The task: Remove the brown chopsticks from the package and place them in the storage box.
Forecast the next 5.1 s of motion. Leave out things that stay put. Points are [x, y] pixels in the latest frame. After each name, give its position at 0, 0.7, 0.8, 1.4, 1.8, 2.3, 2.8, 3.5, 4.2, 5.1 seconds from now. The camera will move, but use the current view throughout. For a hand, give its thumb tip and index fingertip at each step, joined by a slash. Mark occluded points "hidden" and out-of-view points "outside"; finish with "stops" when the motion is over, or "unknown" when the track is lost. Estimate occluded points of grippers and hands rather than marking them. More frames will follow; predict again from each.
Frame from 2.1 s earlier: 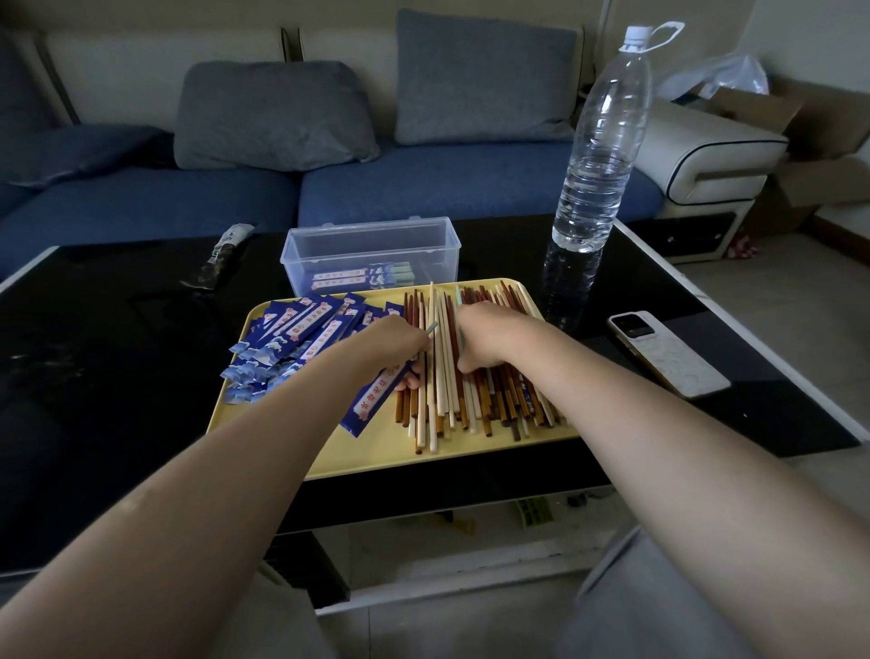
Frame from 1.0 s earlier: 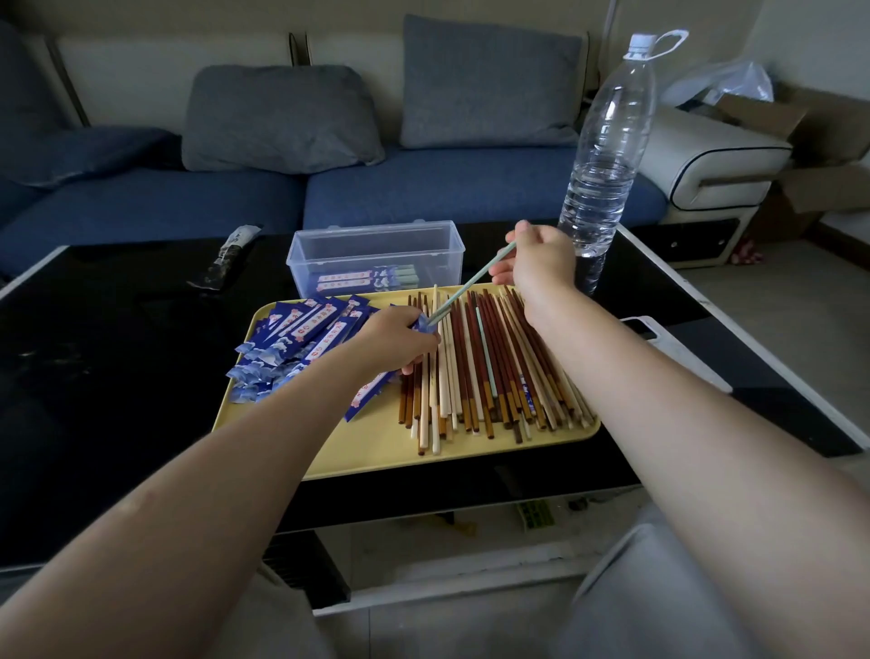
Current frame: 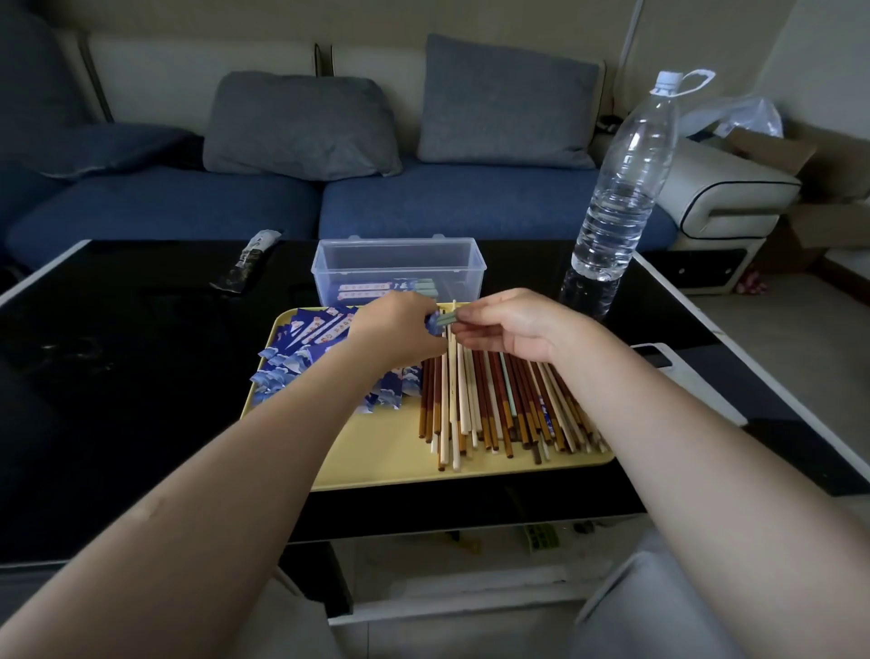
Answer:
blue paper chopstick sleeve: [432, 325] [389, 265] [382, 267] [371, 292] stops
pale green chopstick: [444, 319] [420, 252] [411, 255] [422, 287] [422, 287] hidden hidden hidden hidden hidden
pale green chopstick: [447, 317] [422, 250] [414, 252] [423, 283] [423, 283] hidden hidden hidden hidden hidden
blue paper chopstick sleeve: hidden hidden hidden hidden [400, 345] [425, 293] [478, 333] [414, 386] stops
pale green chopstick: [508, 385] [508, 385] [508, 385] [508, 385] [508, 385] [508, 385] [508, 385] hidden hidden [501, 322]
left hand: [444, 332]/[430, 329] [363, 286]/[365, 296] [364, 285]/[366, 295] [399, 351]/[379, 334] [403, 359]/[379, 343] [440, 294]/[437, 304] [490, 339]/[478, 317] [470, 361]/[439, 366] stops
right hand: [458, 315]/[450, 316] [429, 248]/[432, 251] [420, 254]/[421, 255] [443, 284]/[445, 285] [456, 314]/[456, 316] [466, 315]/[459, 323] [496, 320]/[494, 332] [506, 409]/[502, 371] [497, 393]/[494, 367] [494, 375]/[488, 339]

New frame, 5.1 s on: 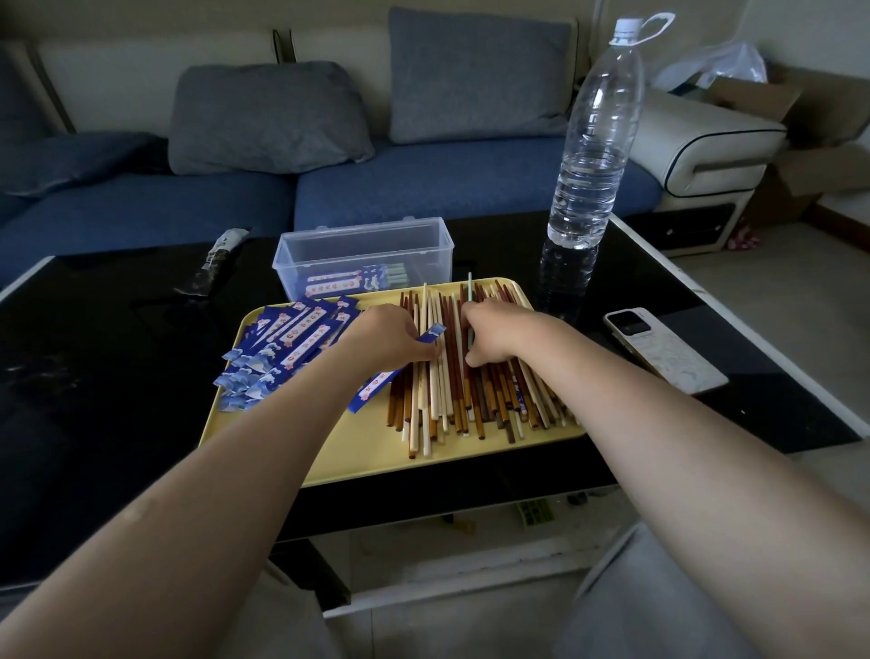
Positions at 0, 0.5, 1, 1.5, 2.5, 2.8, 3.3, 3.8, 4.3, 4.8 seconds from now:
blue paper chopstick sleeve: [386, 376] [387, 375] [387, 376] [389, 375] [391, 366] [389, 359] [397, 354] [370, 342] [391, 227] [351, 220]
pale green chopstick: [470, 302] [469, 304] [460, 286] [455, 291] [479, 273] [488, 270] [464, 280] [420, 296] [449, 226] [410, 208]
left hand: [439, 344]/[409, 350] [441, 346]/[410, 349] [442, 346]/[410, 349] [442, 345]/[412, 347] [431, 326]/[428, 340] [429, 328]/[428, 346] [426, 306]/[434, 331] [393, 296]/[392, 324] [313, 289]/[322, 300] [306, 266]/[290, 243]
right hand: [466, 357]/[459, 320] [466, 351]/[463, 322] [462, 339]/[455, 301] [450, 321]/[466, 296] [535, 237]/[527, 223] [545, 238]/[539, 221] [481, 253]/[475, 252] [427, 289]/[421, 291] [454, 224]/[450, 231] [415, 202]/[408, 208]

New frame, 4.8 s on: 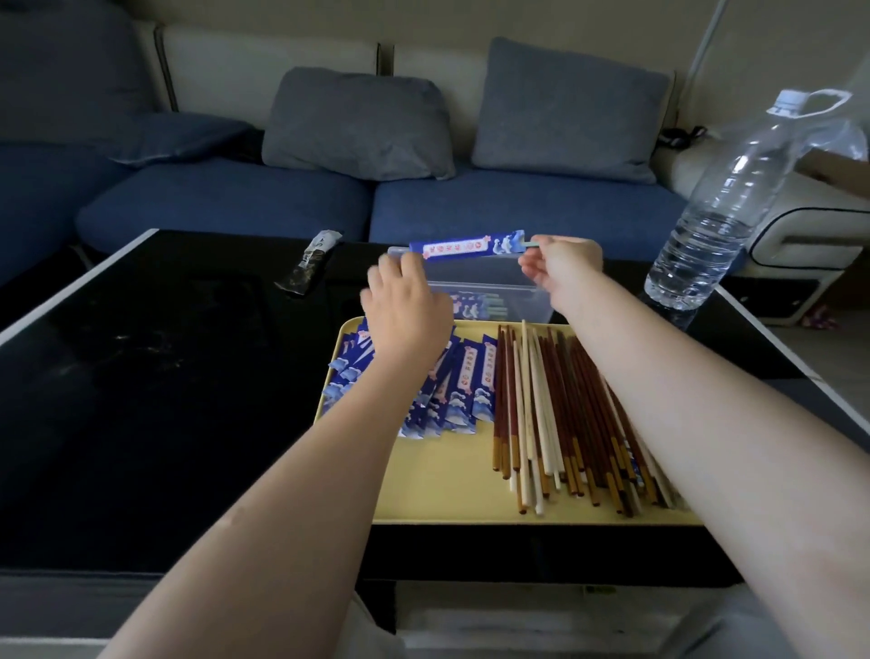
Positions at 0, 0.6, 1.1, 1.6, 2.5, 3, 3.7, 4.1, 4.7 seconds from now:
blue paper chopstick sleeve: [466, 247] [528, 345] [558, 369] [538, 367] [506, 369] [488, 361] [487, 362] [501, 381] [502, 382]
pale green chopstick: [529, 245] [576, 335] [600, 344] [574, 346] [532, 353] [510, 330] [514, 327] [533, 354] [533, 355]
pale green chopstick: hidden hidden hidden hidden hidden hidden [547, 440] [547, 440] [551, 362]
left hand: [428, 290]/[413, 264] [543, 360]/[503, 359] [566, 387]/[541, 394] [531, 395]/[520, 402] [500, 398]/[487, 399] [490, 383]/[484, 399] [494, 389]/[483, 395] [521, 413]/[492, 416] [524, 414]/[492, 418]
right hand: [537, 240]/[528, 245] [589, 337]/[580, 334] [613, 415]/[630, 393] [612, 395]/[620, 395] [572, 412]/[559, 387] [554, 411]/[498, 396] [563, 398]/[528, 375] [540, 405]/[543, 388] [537, 462]/[536, 391]

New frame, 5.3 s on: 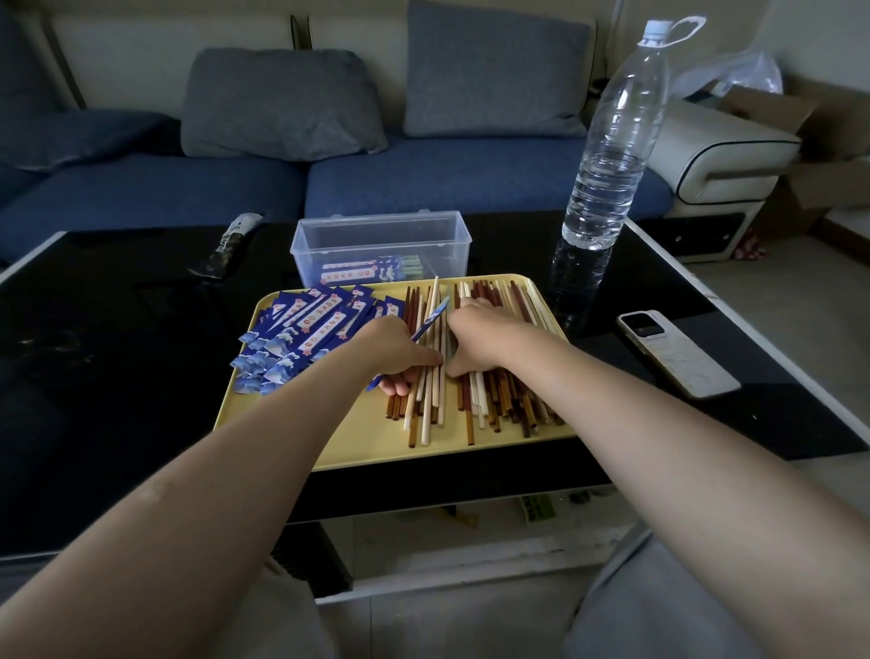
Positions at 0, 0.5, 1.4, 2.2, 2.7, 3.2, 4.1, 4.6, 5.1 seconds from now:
blue paper chopstick sleeve: [419, 333] [420, 330] [422, 330] [404, 284] [421, 284] [404, 285] [365, 238] [352, 270] [352, 270]
pale green chopstick: [443, 304] [443, 301] [443, 300] [444, 256] [469, 266] [440, 277] [412, 221] [407, 265] [407, 265]
pale green chopstick: [455, 302] [464, 288] [465, 286] [503, 234] [487, 243] [441, 274] [411, 218] [406, 261] [406, 261]
left hand: [438, 360]/[413, 367] [437, 350]/[418, 364] [437, 349]/[420, 365] [418, 286]/[402, 288] [437, 289]/[425, 287] [409, 286]/[396, 270] [356, 281]/[329, 250] [373, 308]/[364, 303] [384, 325]/[388, 303]
right hand: [444, 368]/[452, 334] [458, 341]/[456, 346] [446, 329]/[453, 308] [543, 207]/[532, 204] [506, 231]/[514, 213] [453, 273]/[443, 271] [415, 216]/[416, 226] [437, 237]/[428, 242] [451, 285]/[438, 291]

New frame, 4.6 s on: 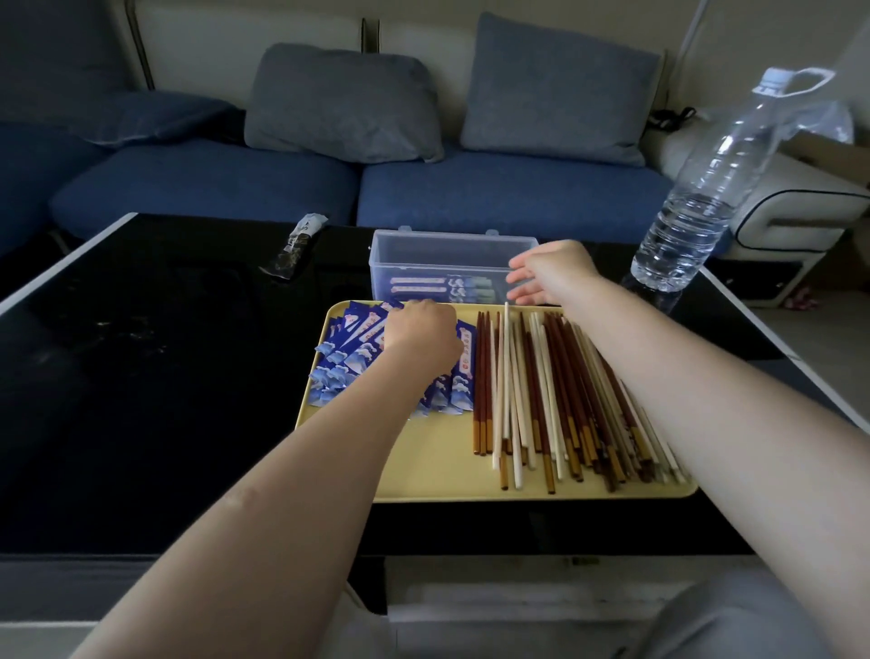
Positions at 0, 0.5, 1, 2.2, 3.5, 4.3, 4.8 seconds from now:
blue paper chopstick sleeve: hidden [469, 336] [512, 279] [455, 375] [464, 389] [460, 391] [446, 397]
brown chopstick with yellow end: hidden hidden hidden [535, 358] [518, 311] [510, 304] [494, 326]
brown chopstick with yellow end: hidden hidden hidden hidden [577, 386] [542, 270] [593, 261]
left hand: [451, 332]/[440, 325] [463, 352]/[468, 329] [522, 322]/[534, 285] [497, 360]/[476, 348] [513, 354]/[497, 369] [503, 350]/[504, 356] [495, 336]/[492, 371]
right hand: [525, 267]/[513, 270] [538, 320]/[522, 323] [538, 316]/[535, 316] [558, 338]/[550, 348] [592, 383]/[607, 390] [583, 295]/[570, 291] [622, 245]/[602, 263]

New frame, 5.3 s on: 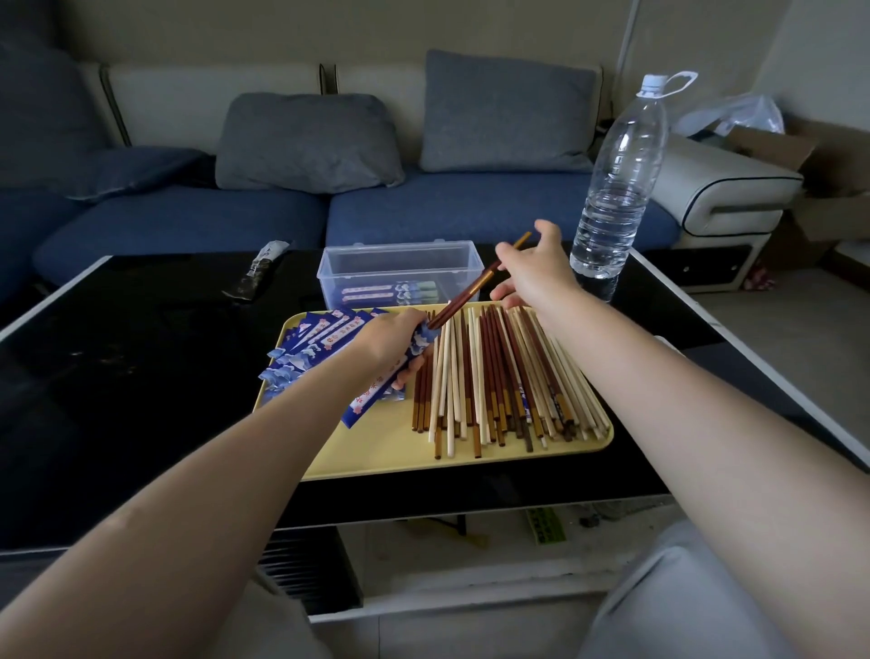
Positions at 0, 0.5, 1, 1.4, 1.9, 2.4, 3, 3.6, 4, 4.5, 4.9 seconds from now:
blue paper chopstick sleeve: [387, 375] [407, 323] [396, 309] [392, 252] [378, 274] [376, 292] stops
brown chopstick with yellow end: [455, 302] [447, 287] [436, 297] [459, 250] [436, 262] [434, 290] stops
brown chopstick with yellow end: [477, 283] [454, 291] [438, 298] [462, 251] [439, 263] [436, 293] stops
blue paper chopstick sleeve: hidden hidden hidden [392, 358] [392, 358] [392, 358] [401, 352] [439, 288] [444, 315] [408, 364] [410, 365]
left hand: [424, 313]/[424, 348] [411, 291]/[416, 317] [398, 298]/[389, 312] [344, 264]/[328, 237] [361, 303]/[340, 274] [381, 336]/[370, 330] [401, 359]/[382, 358] [429, 282]/[414, 278] [447, 318]/[449, 307] [436, 334]/[431, 349] [434, 354]/[422, 351]
right hand: [503, 246]/[532, 223] [483, 267]/[474, 265] [457, 277]/[455, 277] [493, 240]/[491, 238] [460, 245]/[455, 242] [477, 264]/[462, 237] [462, 317]/[455, 324] [468, 299]/[464, 300] [461, 307]/[456, 322] [490, 357]/[504, 355] [488, 362]/[503, 361]

